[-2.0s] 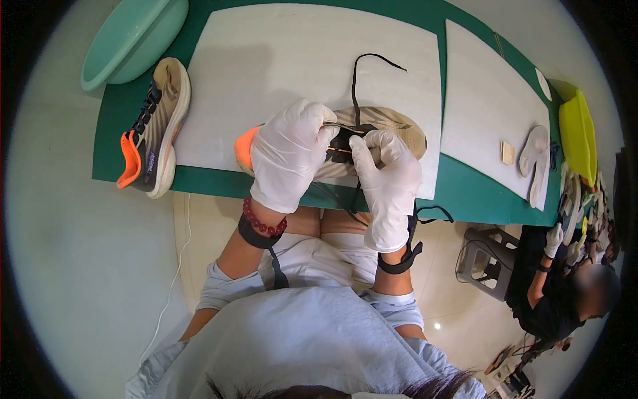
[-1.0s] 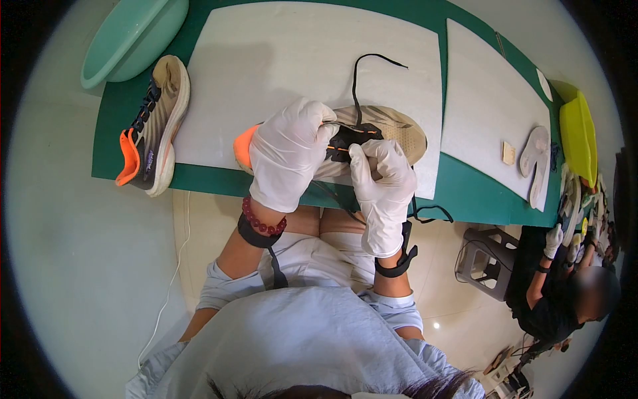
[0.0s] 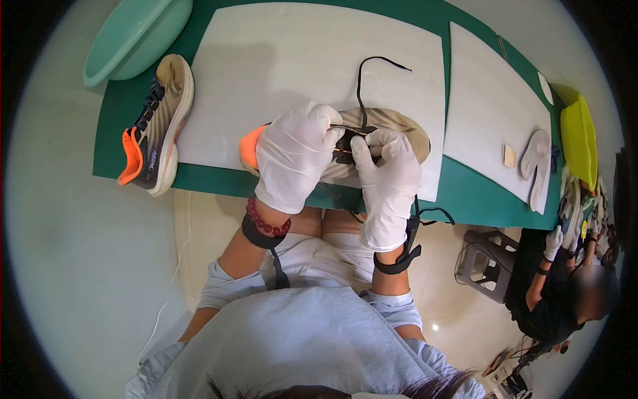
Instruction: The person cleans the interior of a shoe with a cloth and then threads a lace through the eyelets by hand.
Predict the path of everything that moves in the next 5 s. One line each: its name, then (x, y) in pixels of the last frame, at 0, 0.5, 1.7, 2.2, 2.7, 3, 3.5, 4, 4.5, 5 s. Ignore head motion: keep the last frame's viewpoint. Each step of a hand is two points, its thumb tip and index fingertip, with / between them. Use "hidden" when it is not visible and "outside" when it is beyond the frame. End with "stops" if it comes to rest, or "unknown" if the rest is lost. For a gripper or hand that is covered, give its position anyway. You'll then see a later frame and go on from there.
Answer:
black shoelace: (363, 134) (363, 136) (363, 153) (364, 154) (364, 152) (363, 152) (364, 157) (363, 160) (363, 161) (363, 150)
right hand: (354, 142)/(370, 144) (357, 147)/(369, 151) (362, 162)/(376, 170) (363, 168)/(378, 174) (367, 160)/(386, 159) (362, 162)/(374, 165) (365, 167)/(376, 175) (365, 172)/(378, 181) (366, 171)/(378, 177) (362, 159)/(378, 159)

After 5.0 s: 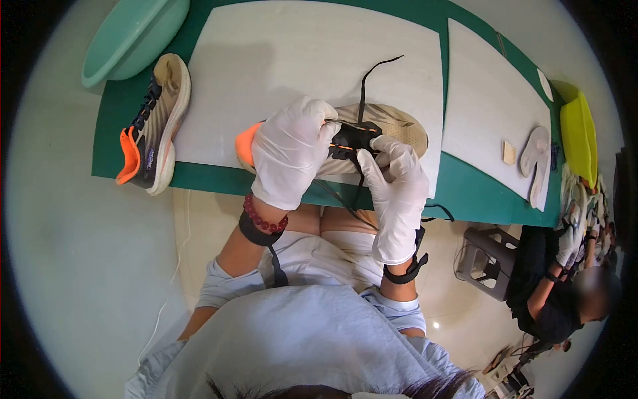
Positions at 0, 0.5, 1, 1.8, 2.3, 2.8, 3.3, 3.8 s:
black shoelace: (360, 147) (361, 151) (360, 158) (361, 160) (359, 150) (360, 154) (360, 157) (360, 160)
right hand: (359, 156)/(376, 155) (363, 160)/(374, 164) (363, 169)/(374, 175) (362, 175)/(373, 177) (357, 158)/(373, 162) (359, 164)/(374, 169) (362, 170)/(374, 177) (361, 175)/(372, 179)

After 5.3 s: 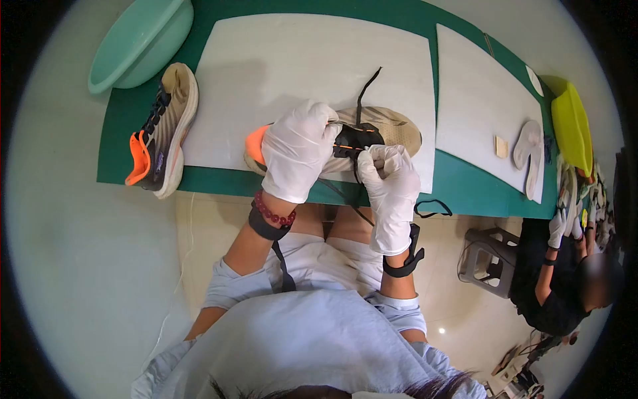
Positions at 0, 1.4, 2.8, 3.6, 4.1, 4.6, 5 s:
right hand: (360, 156)/(368, 157) (359, 165)/(370, 167) (359, 170)/(368, 173) (356, 159)/(371, 150) (362, 161)/(372, 164) (363, 164)/(372, 168) (361, 166)/(372, 169)

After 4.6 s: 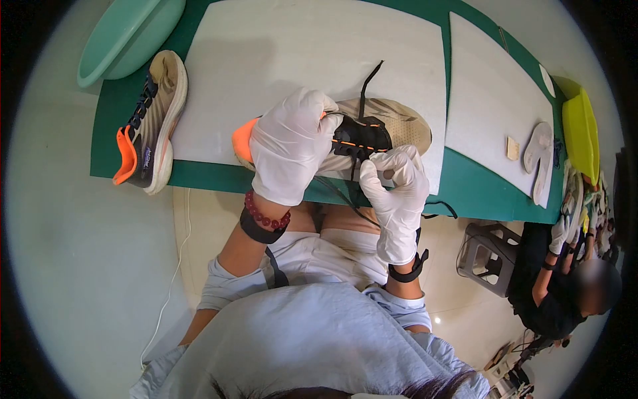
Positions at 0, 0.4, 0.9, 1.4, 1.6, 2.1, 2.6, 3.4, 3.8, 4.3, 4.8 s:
right hand: (367, 163)/(377, 169) (364, 165)/(376, 169) (364, 148)/(380, 141) (361, 155)/(373, 157) (361, 157)/(375, 162) (362, 161)/(375, 169) (363, 163)/(375, 172) (361, 158)/(376, 162) (360, 156)/(372, 159) (361, 161)/(374, 169) (362, 164)/(375, 172)

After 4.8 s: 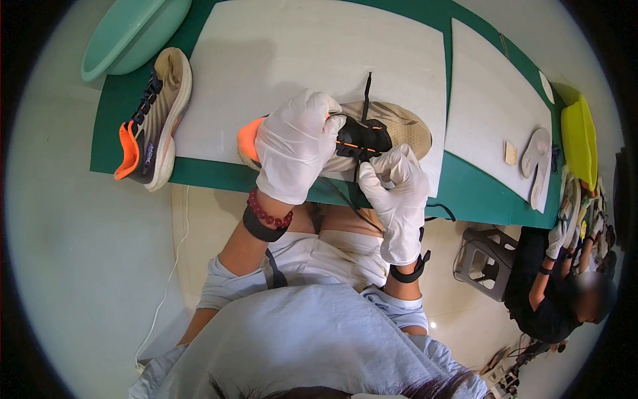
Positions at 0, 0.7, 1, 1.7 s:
right hand: (364, 165)/(377, 173) (364, 170)/(377, 179) (365, 172)/(378, 181) (362, 155)/(375, 158)

